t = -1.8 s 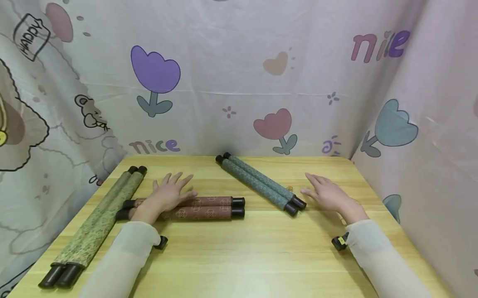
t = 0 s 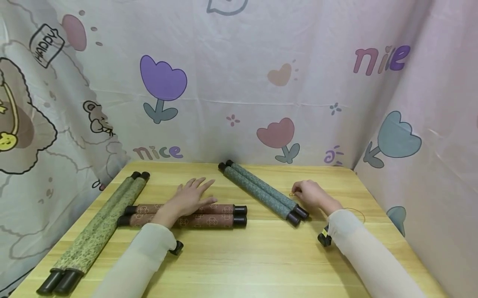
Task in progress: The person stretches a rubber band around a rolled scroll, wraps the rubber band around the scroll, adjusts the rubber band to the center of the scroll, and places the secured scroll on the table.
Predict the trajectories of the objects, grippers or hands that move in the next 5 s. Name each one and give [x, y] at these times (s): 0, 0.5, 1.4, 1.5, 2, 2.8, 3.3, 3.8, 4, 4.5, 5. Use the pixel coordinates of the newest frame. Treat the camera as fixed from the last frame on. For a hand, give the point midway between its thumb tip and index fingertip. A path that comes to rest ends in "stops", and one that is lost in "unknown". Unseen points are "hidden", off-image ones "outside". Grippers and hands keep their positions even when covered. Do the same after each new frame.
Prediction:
yellow rubber band: [294, 195] [285, 191] [269, 194] [265, 195] [259, 200] [259, 200] [259, 200] [260, 196] [261, 196] [257, 206] [260, 203]
left hand: [210, 190] [223, 188] [249, 189] [251, 191] [256, 200] [253, 204] [251, 204] [247, 200] [248, 201] [255, 208] [255, 204]
right hand: [290, 195] [283, 191] [264, 195] [262, 196] [256, 200] [255, 204] [261, 201] [267, 196] [268, 196] [259, 202] [256, 205]

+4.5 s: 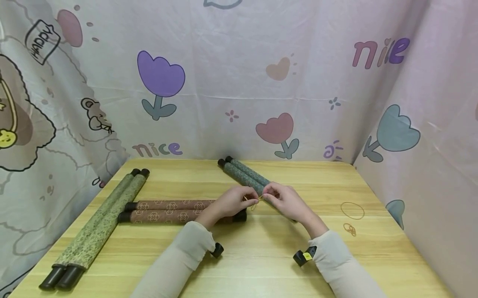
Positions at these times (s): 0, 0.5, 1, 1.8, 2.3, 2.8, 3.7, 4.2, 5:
yellow rubber band: [256, 202] [259, 198] [260, 193] [262, 189] [259, 202] [261, 197] [269, 191] [290, 193] [300, 199]
left hand: [254, 204] [254, 200] [251, 197] [254, 195] [257, 202] [251, 199] [254, 202] [257, 196] [265, 186]
right hand: [258, 197] [255, 201] [261, 194] [265, 190] [257, 198] [263, 201] [276, 183] [283, 183] [293, 187]

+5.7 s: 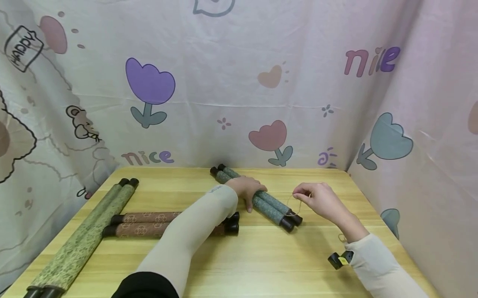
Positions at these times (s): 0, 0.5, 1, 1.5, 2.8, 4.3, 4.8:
blue-green patterned scroll: [255, 195] [245, 197] [235, 188] [225, 185] [217, 210] [214, 227] [205, 217]
yellow rubber band: [294, 206] [296, 207] [292, 200] [285, 199] [274, 207] [277, 236] [273, 216]
left hand: [257, 203] [252, 201] [243, 189] [236, 186] [225, 211] [228, 234] [223, 221]
right hand: [290, 197] [292, 198] [287, 195] [282, 193] [276, 190] [279, 192] [275, 196]

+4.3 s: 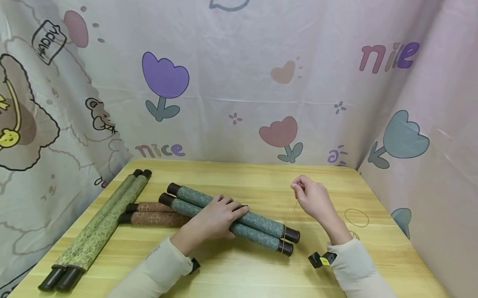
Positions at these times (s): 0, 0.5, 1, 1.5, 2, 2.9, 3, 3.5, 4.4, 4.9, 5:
blue-green patterned scroll: [227, 218] [220, 206] [219, 200] [221, 201] [222, 199] [221, 201] [221, 199] [218, 196] [219, 189] stops
yellow rubber band: [286, 230] [283, 211] [284, 202] [285, 200] [285, 199] [283, 199] [284, 199] [282, 198] [274, 176] stops
left hand: [238, 227] [233, 213] [232, 204] [234, 204] [233, 202] [233, 202] [233, 202] [229, 196] [225, 190] stops
right hand: [289, 188] [285, 191] [287, 191] [284, 185] [284, 184] [282, 183] [282, 184] [286, 187] [286, 183] [278, 188] [276, 189]

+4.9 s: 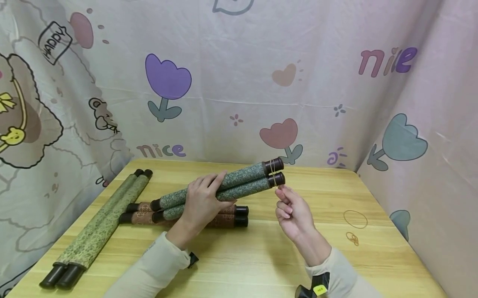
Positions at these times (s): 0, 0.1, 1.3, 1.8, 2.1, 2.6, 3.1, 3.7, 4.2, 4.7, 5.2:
blue-green patterned scroll: [220, 190] [221, 189] [212, 195] [212, 201] [213, 207] [217, 212] [217, 213] [219, 210] [218, 194] [218, 198] [213, 204]
yellow rubber band: [273, 175] [273, 175] [267, 176] [271, 183] [272, 190] [277, 199] [274, 201] [264, 197] [266, 176] [262, 178] [264, 190]
left hand: [226, 190] [226, 190] [222, 193] [225, 199] [226, 204] [231, 210] [232, 214] [234, 209] [226, 192] [227, 194] [227, 201]
right hand: [278, 188] [277, 189] [282, 183] [284, 183] [281, 187] [275, 197] [273, 198] [259, 203] [266, 193] [260, 198] [272, 191]

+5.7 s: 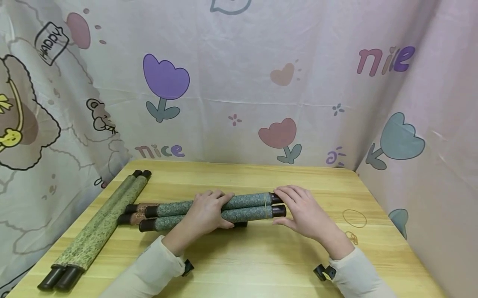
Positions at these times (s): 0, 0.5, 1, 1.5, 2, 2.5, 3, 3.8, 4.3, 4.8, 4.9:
blue-green patterned scroll: [214, 212] [218, 215] [217, 217] [220, 218] [227, 216] [244, 206] [251, 206] stops
yellow rubber band: [265, 205] [268, 216] [269, 217] [270, 226] [275, 219] [293, 210] [299, 209] [296, 206] [292, 211] stops
left hand: [229, 212] [232, 219] [232, 220] [235, 225] [238, 220] [228, 208] [218, 205] [216, 206] [213, 206] [217, 207] [218, 206]
right hand: [270, 208] [270, 218] [268, 218] [261, 227] [261, 221] [279, 212] [285, 211] [292, 209] [286, 213] [276, 213] [277, 212]

